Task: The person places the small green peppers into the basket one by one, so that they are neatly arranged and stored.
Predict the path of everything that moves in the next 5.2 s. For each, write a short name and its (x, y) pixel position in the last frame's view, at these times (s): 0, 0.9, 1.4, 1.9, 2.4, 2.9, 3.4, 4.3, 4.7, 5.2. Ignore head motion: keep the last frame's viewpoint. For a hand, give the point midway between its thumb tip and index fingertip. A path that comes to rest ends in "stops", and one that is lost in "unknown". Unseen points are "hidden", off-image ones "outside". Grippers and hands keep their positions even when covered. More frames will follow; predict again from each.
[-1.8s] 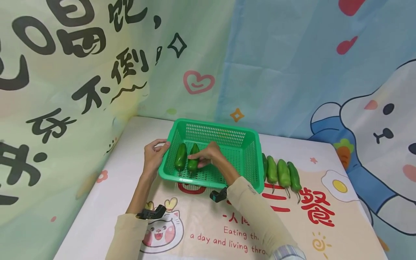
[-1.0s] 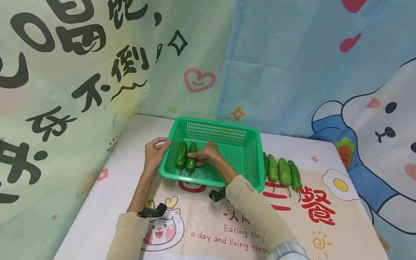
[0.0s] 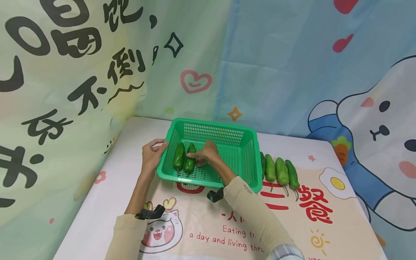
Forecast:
right hand: (203, 149) (209, 157) (218, 160) (237, 159) (258, 158) (275, 158) (296, 163) (306, 173) (302, 173) (298, 172)

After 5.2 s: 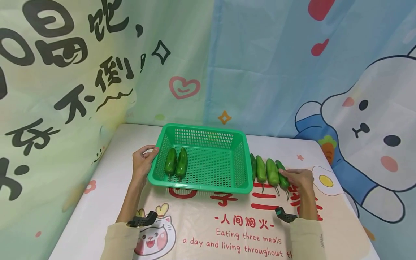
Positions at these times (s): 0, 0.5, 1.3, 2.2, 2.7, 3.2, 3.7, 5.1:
small green pepper: (283, 175) (283, 175) (288, 173) (287, 168) (285, 165) (283, 165) (279, 162) (255, 156)
right hand: (288, 170) (288, 170) (291, 169) (290, 165) (289, 163) (288, 163) (283, 160) (262, 151)

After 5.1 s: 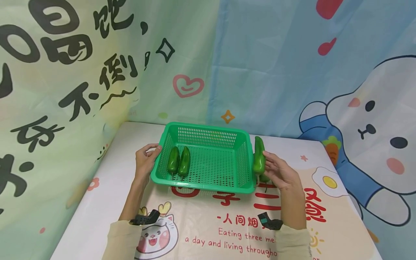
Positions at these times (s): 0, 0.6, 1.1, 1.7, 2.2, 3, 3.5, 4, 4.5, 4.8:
small green pepper: (259, 156) (248, 154) (243, 152) (231, 152) (222, 151) (207, 154) (202, 154) (197, 158) (195, 160) (194, 161)
right hand: (266, 151) (256, 151) (250, 150) (239, 149) (231, 148) (215, 150) (210, 149) (206, 152) (202, 156) (201, 156)

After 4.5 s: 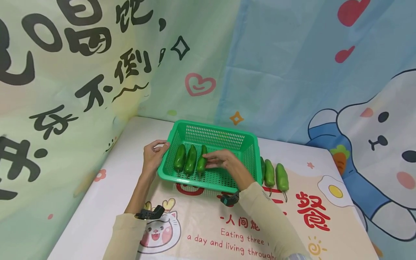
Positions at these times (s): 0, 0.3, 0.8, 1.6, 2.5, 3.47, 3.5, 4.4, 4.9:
right hand: (209, 155) (208, 156) (207, 156) (212, 154) (229, 154) (281, 163) (282, 163) (289, 172) (284, 174)

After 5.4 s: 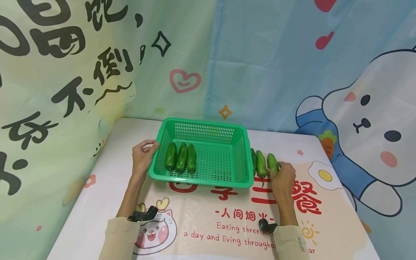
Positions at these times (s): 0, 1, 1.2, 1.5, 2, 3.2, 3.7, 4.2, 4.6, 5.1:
plump light green pepper: (273, 165) (276, 167) (275, 166) (275, 163) (274, 159) (265, 145) (252, 141) (240, 140) (235, 141) (227, 142)
right hand: (276, 164) (282, 166) (281, 166) (282, 163) (282, 159) (274, 146) (262, 143) (250, 143) (249, 146) (237, 145)

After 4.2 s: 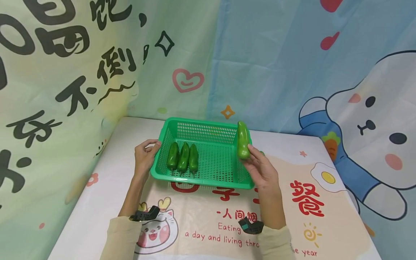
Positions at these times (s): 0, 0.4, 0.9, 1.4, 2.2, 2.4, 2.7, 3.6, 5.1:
plump light green pepper: (242, 141) (237, 141) (229, 143) (219, 144) (207, 150) (205, 151) (204, 152) (202, 159) (203, 159)
right hand: (253, 144) (251, 147) (240, 146) (230, 146) (215, 151) (213, 151) (211, 152) (208, 158) unknown

